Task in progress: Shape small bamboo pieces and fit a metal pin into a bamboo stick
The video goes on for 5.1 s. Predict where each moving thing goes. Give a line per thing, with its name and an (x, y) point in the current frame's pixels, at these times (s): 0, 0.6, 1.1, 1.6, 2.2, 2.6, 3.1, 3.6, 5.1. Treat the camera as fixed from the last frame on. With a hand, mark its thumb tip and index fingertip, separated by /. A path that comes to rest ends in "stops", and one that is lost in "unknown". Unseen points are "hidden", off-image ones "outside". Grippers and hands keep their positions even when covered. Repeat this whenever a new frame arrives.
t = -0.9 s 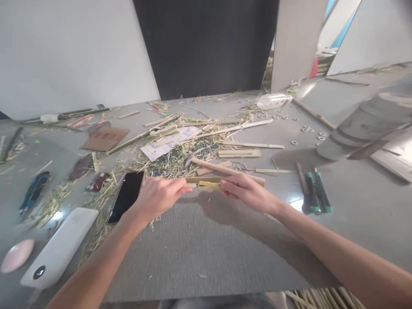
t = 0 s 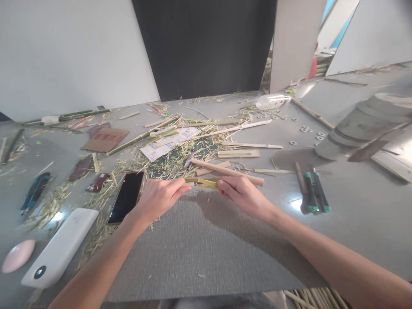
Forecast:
pale bamboo stick with metal pin: (189, 185) (188, 184) (188, 184) (188, 183) (188, 183) (185, 183) (188, 187) (191, 194) (192, 196)
pair of small yellow-green bamboo pieces: (209, 185) (208, 184) (208, 183) (208, 183) (209, 183) (206, 185) (207, 188) (206, 193) (206, 196)
left hand: (189, 188)/(177, 192) (188, 187)/(176, 193) (188, 187)/(177, 193) (189, 186)/(177, 192) (188, 187)/(178, 193) (184, 186)/(174, 188) (187, 190)/(176, 192) (191, 197)/(179, 199) (193, 199)/(179, 201)
right hand: (220, 181)/(226, 196) (219, 181)/(225, 197) (219, 181)/(225, 197) (219, 181)/(224, 198) (219, 181)/(223, 198) (218, 184)/(222, 196) (218, 189)/(217, 193) (212, 191)/(214, 199) (213, 192)/(216, 201)

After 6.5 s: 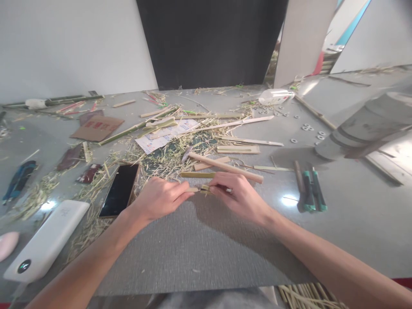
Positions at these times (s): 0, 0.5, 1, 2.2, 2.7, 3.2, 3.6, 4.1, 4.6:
pale bamboo stick with metal pin: (192, 190) (192, 191) (191, 193) (221, 166) (219, 196) (217, 195) (216, 198) (216, 201) (215, 201)
pair of small yellow-green bamboo pieces: (205, 189) (205, 191) (204, 195) (196, 186) (200, 199) (203, 195) stops
left hand: (192, 193)/(180, 195) (192, 194)/(178, 196) (190, 195)/(176, 198) (198, 187)/(192, 199) (203, 205)/(191, 200) (205, 199)/(194, 200) stops
right hand: (214, 187)/(215, 195) (215, 190)/(215, 197) (211, 193)/(211, 200) (225, 167)/(232, 151) (229, 199)/(239, 204) (224, 197)/(232, 205) (223, 199)/(231, 210) (222, 204)/(229, 213) (223, 207)/(228, 216)

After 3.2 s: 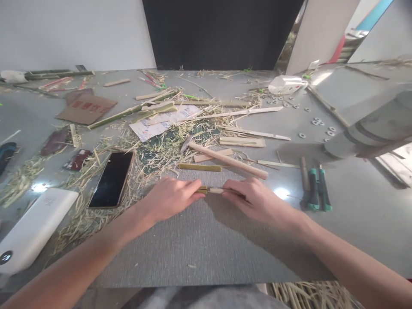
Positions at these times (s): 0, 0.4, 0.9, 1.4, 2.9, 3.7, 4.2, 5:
pale bamboo stick with metal pin: (218, 191) (217, 193) (216, 196) (215, 197) (215, 196) (215, 195) (210, 184) (199, 174)
pair of small yellow-green bamboo pieces: (202, 190) (202, 190) (201, 191) (201, 190) (198, 188) (198, 188) (191, 180) (180, 170)
left hand: (204, 194)/(192, 194) (205, 195)/(194, 193) (204, 197)/(193, 193) (203, 197)/(193, 193) (200, 192)/(191, 197) (199, 191)/(192, 195) (196, 182)/(193, 180) (184, 173)/(181, 172)
right hand: (225, 192)/(234, 201) (224, 195)/(232, 206) (223, 200)/(229, 209) (223, 203)/(228, 212) (222, 202)/(227, 211) (222, 202)/(226, 211) (219, 187)/(222, 195) (207, 177)/(212, 183)

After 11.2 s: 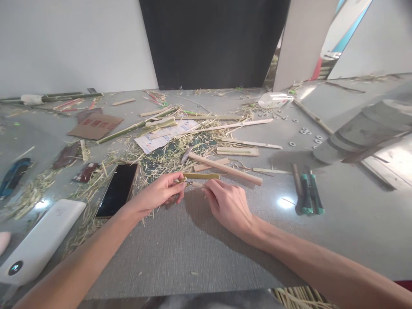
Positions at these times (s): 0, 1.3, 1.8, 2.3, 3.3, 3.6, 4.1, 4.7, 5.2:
pale bamboo stick with metal pin: (199, 185) (200, 182) (201, 182) (201, 182) (202, 183) (203, 182) (208, 177) (212, 185) (212, 179)
pair of small yellow-green bamboo pieces: (182, 180) (181, 180) (181, 181) (182, 180) (180, 189) (178, 187) (180, 177) (188, 187) (189, 181)
left hand: (190, 182)/(181, 190) (190, 182)/(179, 191) (190, 183)/(180, 191) (186, 181)/(183, 185) (183, 182)/(184, 189) (187, 191)/(186, 188) (180, 182)/(170, 184) (184, 191)/(177, 191) (186, 186)/(184, 184)
right hand: (207, 189)/(210, 195) (209, 185)/(211, 191) (210, 185)/(212, 192) (210, 187)/(215, 195) (211, 185)/(215, 193) (213, 184)/(216, 191) (217, 180)/(221, 187) (221, 185)/(225, 192) (217, 181)/(226, 193)

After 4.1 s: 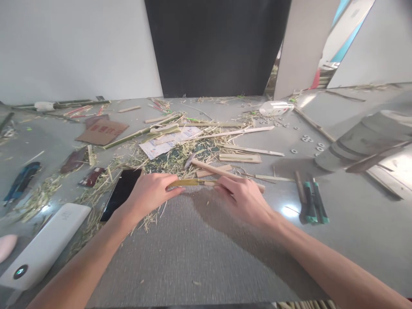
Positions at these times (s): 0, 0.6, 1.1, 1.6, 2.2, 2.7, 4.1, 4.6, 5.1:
pale bamboo stick with metal pin: (210, 184) (215, 192) (215, 185) (212, 191) (217, 199) (217, 195) (216, 204) (218, 207) (214, 195)
pair of small yellow-green bamboo pieces: (183, 183) (191, 193) (192, 187) (197, 188) (202, 201) (202, 196) (197, 209) (200, 212) (199, 191)
left hand: (183, 188)/(173, 189) (187, 197)/(180, 197) (189, 192)/(188, 190) (192, 192)/(190, 198) (197, 203)/(196, 205) (196, 200)/(193, 203) (202, 236)/(190, 245) (200, 228)/(189, 258) (197, 200)/(200, 221)
right hand: (220, 186)/(223, 194) (223, 192)/(228, 199) (220, 188)/(229, 200) (214, 191)/(221, 202) (214, 198)/(221, 210) (216, 195)/(226, 205) (214, 205)/(220, 211) (215, 211)/(215, 214) (216, 197)/(226, 207)

